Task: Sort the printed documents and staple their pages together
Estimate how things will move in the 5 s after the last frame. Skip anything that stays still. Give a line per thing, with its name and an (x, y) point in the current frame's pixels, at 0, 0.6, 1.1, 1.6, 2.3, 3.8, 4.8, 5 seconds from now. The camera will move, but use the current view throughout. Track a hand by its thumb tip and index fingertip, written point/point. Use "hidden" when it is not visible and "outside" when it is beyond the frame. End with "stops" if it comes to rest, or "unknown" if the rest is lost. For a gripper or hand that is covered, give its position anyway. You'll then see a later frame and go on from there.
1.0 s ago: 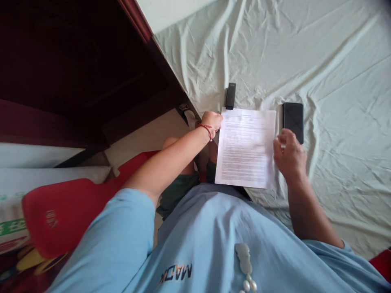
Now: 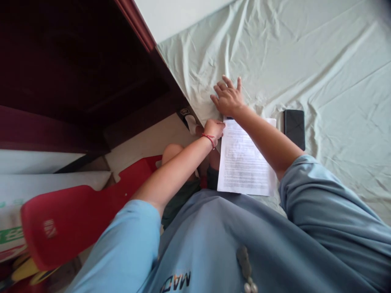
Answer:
stack of printed documents: (247, 157) (251, 169) (247, 164) (237, 164) stops
black smartphone: (294, 129) (294, 129) (294, 129) (294, 129) (290, 129) (286, 132) stops
left hand: (227, 123)/(227, 125) (229, 137)/(229, 141) (237, 163)/(237, 159) (225, 162)/(226, 163) (223, 160)/(224, 165) (224, 159)/(225, 161) stops
right hand: (209, 94)/(209, 87) (248, 111)/(244, 117) (242, 125)/(239, 130) (284, 126)/(304, 114) (278, 134)/(299, 129) (310, 136)/(304, 135) (284, 142)/(280, 137) (284, 142)/(280, 138)

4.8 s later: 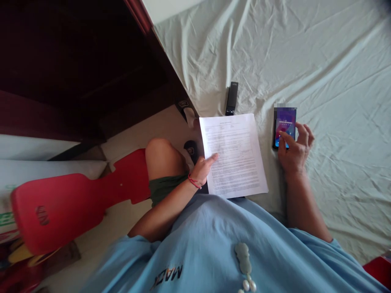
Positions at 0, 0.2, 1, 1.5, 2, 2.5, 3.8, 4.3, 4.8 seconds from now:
stack of printed documents: (233, 155) (234, 156) (234, 157) (233, 156) (231, 154) (232, 154) (228, 149) (230, 146) (225, 141)
left hand: (221, 153)/(222, 154) (222, 154)/(222, 154) (222, 154)/(222, 154) (221, 155)/(221, 153) (215, 155)/(216, 150) (217, 156)/(218, 154) (214, 154)/(216, 153) (218, 164)/(218, 159) (214, 154)/(217, 155)
right hand: (282, 138)/(278, 134) (282, 138)/(278, 134) (282, 138)/(278, 134) (287, 141)/(281, 135) (255, 145)/(258, 133) (253, 141)/(251, 145) (254, 141)/(253, 146) (257, 141)/(255, 146) (254, 147)/(258, 152)

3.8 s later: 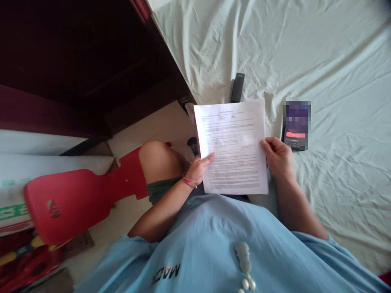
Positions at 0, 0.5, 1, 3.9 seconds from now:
stack of printed documents: (232, 148) (234, 145) (229, 139) (228, 152)
left hand: (217, 154)/(219, 152) (221, 164)/(222, 158) (216, 154)/(220, 155) unknown
right hand: (261, 141)/(260, 145) (264, 140)/(261, 146) (261, 147)/(265, 152) (275, 160)/(279, 168)

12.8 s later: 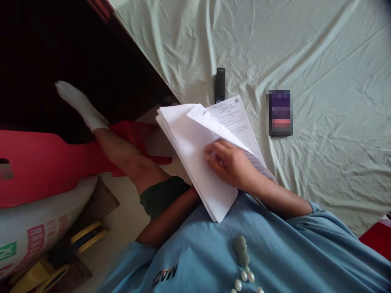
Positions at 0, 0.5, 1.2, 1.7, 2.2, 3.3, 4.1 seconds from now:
stack of printed documents: (217, 153) (229, 139) (238, 147) (233, 153) (240, 160) (226, 154) (226, 154)
right hand: (207, 157)/(204, 157) (260, 137)/(259, 130) (255, 140)/(250, 140) (249, 142)/(246, 133) (226, 134)/(222, 122) (253, 133)/(253, 126) (250, 138)/(250, 133)

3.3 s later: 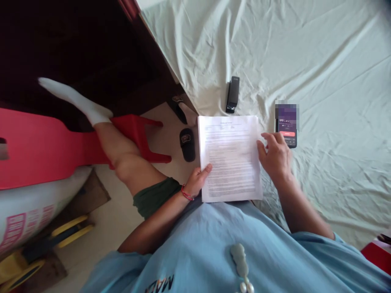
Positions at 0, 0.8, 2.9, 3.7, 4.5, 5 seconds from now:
stack of printed documents: (230, 159) (230, 159) (236, 169) (236, 171) (235, 169) (238, 161)
left hand: (213, 165)/(219, 171) (218, 141)/(215, 139) unknown
right hand: (259, 141)/(259, 135) (256, 146)/(255, 141) (225, 126)/(222, 123) (224, 128)/(220, 130) (229, 125)/(230, 132) (238, 117)/(237, 123)

